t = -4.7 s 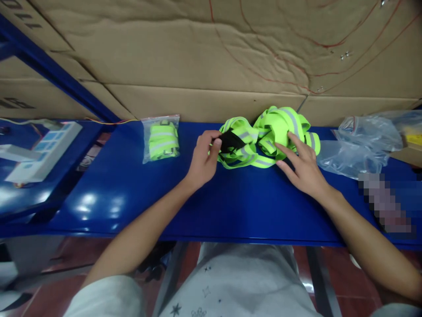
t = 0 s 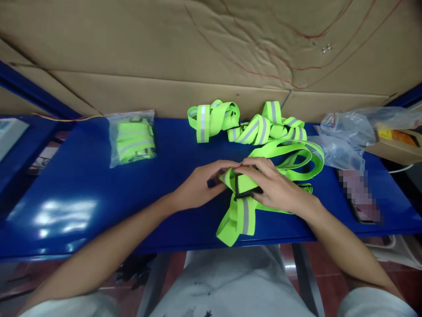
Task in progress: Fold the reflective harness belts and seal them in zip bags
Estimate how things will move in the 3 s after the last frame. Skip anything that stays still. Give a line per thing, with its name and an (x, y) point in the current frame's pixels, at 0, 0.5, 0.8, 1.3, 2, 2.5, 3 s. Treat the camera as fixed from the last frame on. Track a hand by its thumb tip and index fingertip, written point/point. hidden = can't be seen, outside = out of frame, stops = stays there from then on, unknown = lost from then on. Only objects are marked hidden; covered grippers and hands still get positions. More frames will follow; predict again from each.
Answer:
neon green reflective harness belt with black buckle: (260, 183) (247, 181) (248, 182) (246, 185) (238, 179) (238, 184) (237, 183)
left hand: (229, 185)/(236, 167) (201, 170)/(212, 161) (237, 200)/(235, 175) (219, 169)/(214, 183) (194, 155)/(181, 144) (228, 189)/(227, 177) (228, 196)/(230, 167)
right hand: (254, 187)/(235, 171) (240, 192)/(235, 162) (237, 196)/(230, 170) (233, 194)/(233, 163) (241, 182)/(246, 158) (232, 203)/(230, 176) (236, 196)/(239, 168)

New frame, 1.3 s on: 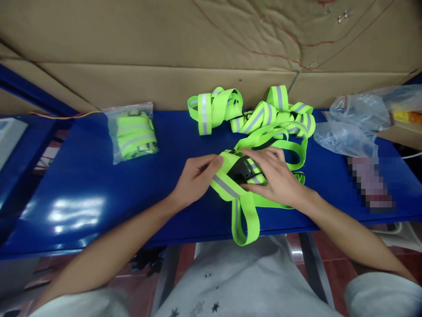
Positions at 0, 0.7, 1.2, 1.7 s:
neon green reflective harness belt with black buckle: (254, 176) (246, 170) (245, 175) (245, 174)
left hand: (225, 160)/(220, 175) (198, 146)/(184, 136) (235, 181)/(234, 168) (235, 187)/(236, 158)
right hand: (240, 186)/(239, 153) (248, 173)/(253, 147) (239, 195)/(237, 166) (244, 188)/(247, 158)

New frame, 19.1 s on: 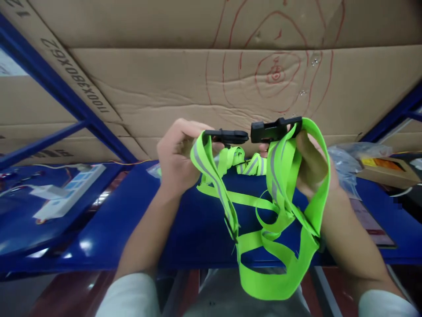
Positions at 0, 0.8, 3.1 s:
neon green reflective harness belt with black buckle: (267, 198) (255, 203) (228, 197)
left hand: (231, 154)/(209, 146) (239, 154)/(222, 150) (169, 173)/(167, 167)

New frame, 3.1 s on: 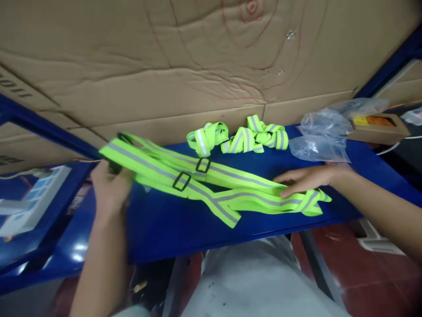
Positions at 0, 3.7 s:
neon green reflective harness belt with black buckle: (211, 180) (199, 183)
right hand: (283, 201)/(272, 197) (328, 191)/(338, 192)

